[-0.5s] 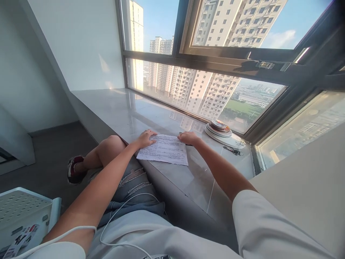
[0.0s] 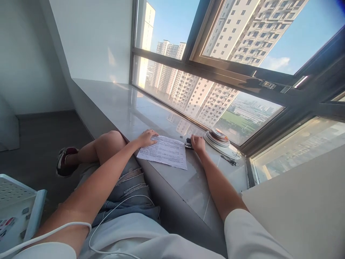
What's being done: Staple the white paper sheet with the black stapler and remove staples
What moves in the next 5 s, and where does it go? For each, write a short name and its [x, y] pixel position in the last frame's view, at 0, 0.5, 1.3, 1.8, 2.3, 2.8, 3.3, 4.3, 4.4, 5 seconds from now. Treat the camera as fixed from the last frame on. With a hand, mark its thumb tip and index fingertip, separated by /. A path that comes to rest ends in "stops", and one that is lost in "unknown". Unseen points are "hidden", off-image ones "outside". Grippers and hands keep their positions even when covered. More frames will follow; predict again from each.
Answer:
black stapler: [190, 144] [170, 148] [170, 148] [171, 149] [171, 149] [171, 149] [171, 149] [171, 149] [171, 149] [178, 144]
white paper sheet with writing: [164, 152] [164, 155] [163, 153] [162, 152] [162, 152] [148, 146] [155, 146] [172, 147] [173, 148] [179, 148]
left hand: [157, 142]/[159, 137] [158, 143]/[159, 140] [154, 138]/[159, 140] [151, 135]/[156, 133] [144, 130]/[143, 125] [137, 128]/[136, 123] [139, 129]/[141, 126] [161, 141]/[165, 139] [161, 141]/[164, 138] [162, 145]/[167, 144]
right hand: [192, 135]/[193, 144] [172, 136]/[171, 143] [171, 137]/[172, 146] [173, 141]/[173, 139] [169, 141]/[170, 135] [156, 135]/[153, 134] [166, 138]/[163, 135] [181, 139]/[183, 143] [181, 137]/[182, 142] [176, 148]/[176, 145]

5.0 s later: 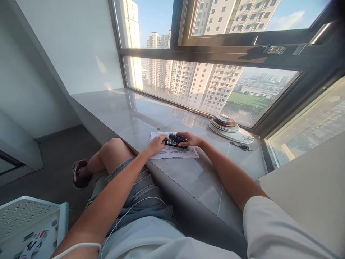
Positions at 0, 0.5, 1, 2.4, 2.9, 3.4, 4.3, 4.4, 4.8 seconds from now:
black stapler: [177, 141] [181, 138] [177, 136] [170, 139] [170, 138] [170, 138] [174, 132] [177, 130] [175, 141]
left hand: [164, 143]/[169, 141] [167, 136]/[172, 137] [159, 135]/[159, 131] [158, 131]/[161, 133] [153, 130]/[158, 131] [153, 129]/[158, 131] [158, 131]/[158, 131] stops
right hand: [178, 144]/[178, 141] [179, 143]/[182, 141] [174, 140]/[174, 137] [176, 131]/[176, 136] [176, 131]/[177, 136] [169, 141]/[170, 136] [173, 134]/[174, 130] [175, 133]/[178, 130] [177, 141]/[174, 140]

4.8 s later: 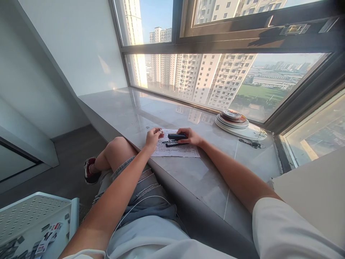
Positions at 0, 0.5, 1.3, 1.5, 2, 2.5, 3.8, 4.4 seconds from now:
left hand: [161, 130]/[162, 130] [172, 136]/[166, 134] [170, 134]/[166, 134] stops
right hand: [179, 139]/[178, 137] [182, 128]/[172, 134] [180, 133]/[170, 135] [179, 133]/[170, 135] [179, 134]/[170, 134] [180, 135]/[171, 134] [179, 135]/[170, 134] [179, 132]/[171, 133]

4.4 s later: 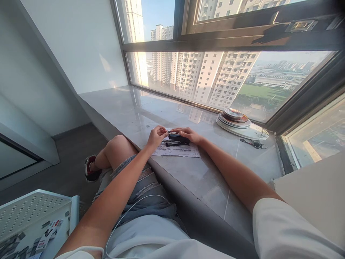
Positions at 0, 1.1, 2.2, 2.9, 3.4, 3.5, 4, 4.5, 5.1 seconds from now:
black stapler: [177, 139] [178, 139] [173, 138] [173, 138] [173, 138] [173, 138] [172, 138] [173, 138] [190, 124]
white paper sheet with writing: [175, 145] [175, 145] [175, 145] [175, 145] [175, 145] [175, 145] [175, 145] [175, 145] [165, 137]
left hand: [169, 133]/[166, 131] [147, 127]/[149, 125] [162, 135]/[161, 131] [164, 140]/[163, 137] [164, 139]/[163, 138] [164, 139]/[163, 138] [160, 141]/[160, 138] [165, 138]/[167, 138] [154, 133]/[156, 130]
right hand: [180, 131]/[172, 132] [181, 124]/[179, 127] [171, 140]/[173, 137] [171, 140]/[173, 137] [170, 140]/[173, 137] [170, 140]/[173, 137] [170, 139]/[173, 137] [171, 139]/[174, 137] [188, 124]/[187, 119]

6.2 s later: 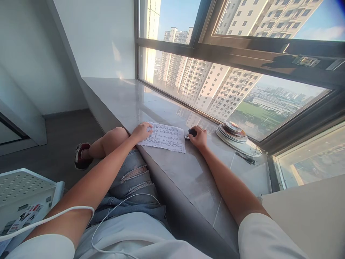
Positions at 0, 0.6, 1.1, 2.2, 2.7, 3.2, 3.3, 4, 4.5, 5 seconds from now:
black stapler: [191, 134] [188, 134] hidden [181, 128] [185, 145] stops
white paper sheet with writing: [163, 137] [163, 137] [163, 136] [163, 141] [178, 147] [178, 147] [178, 147] [156, 148] [152, 147] [175, 147]
left hand: [152, 131]/[153, 129] [152, 131]/[153, 129] [152, 131]/[153, 129] [154, 135]/[154, 131] [153, 131]/[153, 130] [152, 129]/[153, 130] [152, 128]/[153, 129] [146, 124]/[148, 124] [145, 123]/[148, 125] [151, 128]/[154, 128]
right hand: [190, 134]/[190, 132] [188, 128]/[188, 135] [183, 130]/[183, 136] [180, 128]/[183, 128] [175, 143]/[183, 143] [185, 135]/[186, 132] [183, 135]/[183, 131] [160, 132]/[156, 126] [159, 134]/[155, 124] [183, 136]/[180, 129]

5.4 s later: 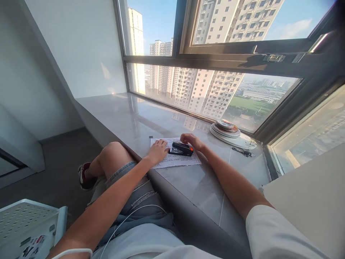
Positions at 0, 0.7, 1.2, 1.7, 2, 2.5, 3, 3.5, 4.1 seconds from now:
black stapler: [182, 149] [176, 142] [175, 143] [175, 143] [173, 137] [172, 138] [175, 142] stops
left hand: [168, 148]/[169, 144] [164, 147]/[166, 141] [159, 141]/[163, 138] [156, 142]/[160, 137] [159, 143]/[159, 137] [158, 139]/[158, 137] [165, 142]/[163, 144] [168, 148]/[166, 149] [157, 137]/[157, 137]
right hand: [185, 136]/[183, 143] [175, 141]/[174, 141] [180, 135]/[181, 140] [177, 148]/[174, 140] [176, 141]/[172, 136] [175, 141]/[172, 137] [175, 137]/[172, 133] [167, 148]/[163, 147] [181, 130]/[180, 132]

